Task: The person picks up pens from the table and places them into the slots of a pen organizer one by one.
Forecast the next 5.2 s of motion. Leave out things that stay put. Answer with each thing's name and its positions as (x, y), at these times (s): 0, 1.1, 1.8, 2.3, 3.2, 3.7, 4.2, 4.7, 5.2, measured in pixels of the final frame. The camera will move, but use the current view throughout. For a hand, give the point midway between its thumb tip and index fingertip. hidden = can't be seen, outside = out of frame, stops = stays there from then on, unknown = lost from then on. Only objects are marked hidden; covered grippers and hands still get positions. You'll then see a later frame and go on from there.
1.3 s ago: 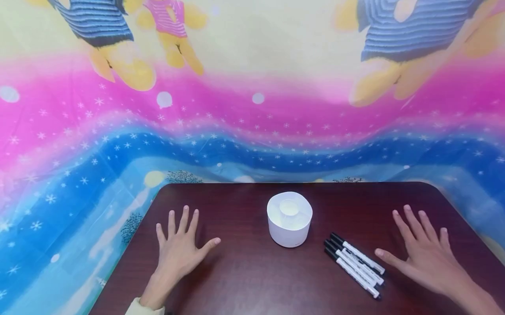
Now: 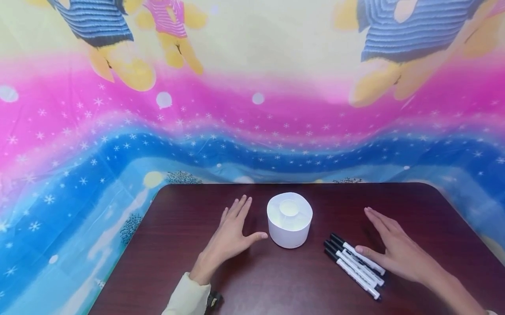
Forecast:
white marker with black cap: (357, 254) (357, 254) (357, 254) (357, 254) (359, 250) (358, 234) (352, 216) (348, 202) (342, 196)
left hand: (261, 216) (275, 215) (275, 214) (277, 214) (281, 215) stops
right hand: (365, 228) (359, 234) (364, 240) (360, 246) (362, 246) (360, 230) (355, 213) (350, 203) (345, 199)

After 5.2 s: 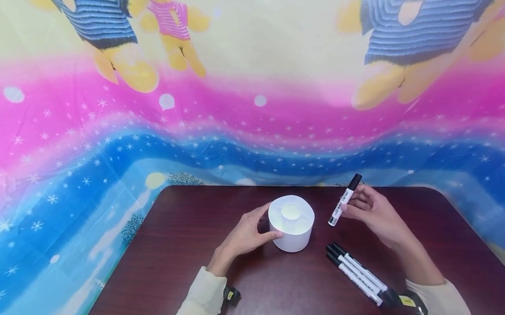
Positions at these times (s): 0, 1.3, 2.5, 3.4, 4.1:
white marker with black cap: (345, 199) (323, 189) (319, 197) (316, 202) (274, 204)
right hand: (348, 202) (324, 192) (322, 197) stops

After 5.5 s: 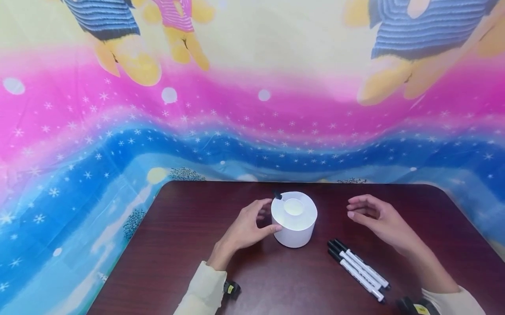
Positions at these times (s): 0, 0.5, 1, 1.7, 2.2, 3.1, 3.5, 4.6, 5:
white marker with black cap: (362, 263) (362, 263) (362, 263) (362, 263) (362, 263) (360, 257) (361, 241) (336, 192) (338, 190)
right hand: (352, 209) (358, 224) (359, 235) (361, 249) (361, 255) (360, 253) (361, 236) (340, 190) (342, 188)

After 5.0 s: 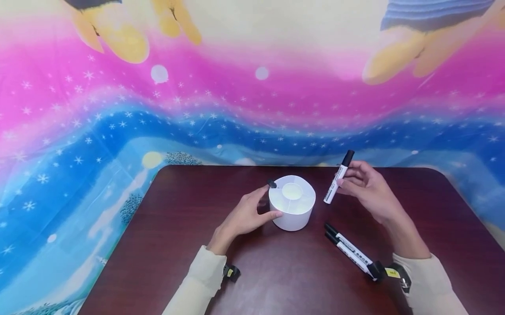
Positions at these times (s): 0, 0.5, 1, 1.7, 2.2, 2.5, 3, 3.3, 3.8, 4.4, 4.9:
white marker with black cap: (339, 177) (338, 173) (333, 168) (323, 169) (320, 173) (320, 173) (319, 177) (318, 178) (316, 181) (275, 183) (275, 183)
right hand: (342, 174) (341, 172) (336, 168) (326, 169) (323, 171) (322, 173) (321, 177) (320, 179) (320, 180) (323, 184) (332, 187)

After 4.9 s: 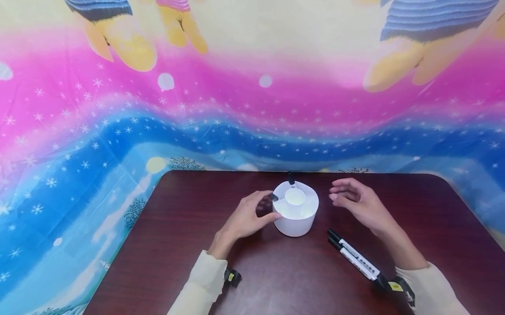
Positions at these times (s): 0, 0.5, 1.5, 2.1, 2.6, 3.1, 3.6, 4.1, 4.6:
white marker with black cap: (353, 251) (353, 251) (353, 251) (353, 251) (353, 251) (354, 251) (354, 250) (359, 242) (356, 227)
right hand: (334, 192) (343, 195) (353, 224) (353, 239) (354, 243) (352, 246) (354, 245) (357, 235) (357, 222)

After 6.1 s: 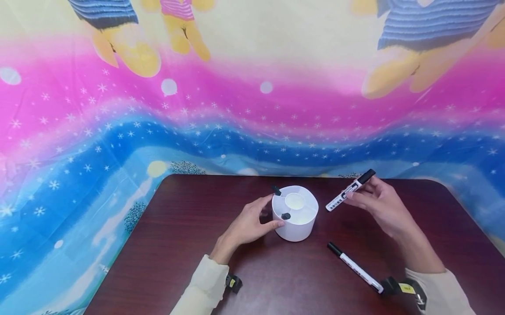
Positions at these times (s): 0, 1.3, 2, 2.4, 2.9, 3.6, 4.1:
white marker with black cap: (350, 190) (333, 183) (328, 191) (327, 191) (324, 191) (321, 194) (304, 191)
right hand: (353, 189) (336, 184) (331, 191) (330, 193) (326, 191) (323, 193) (327, 189)

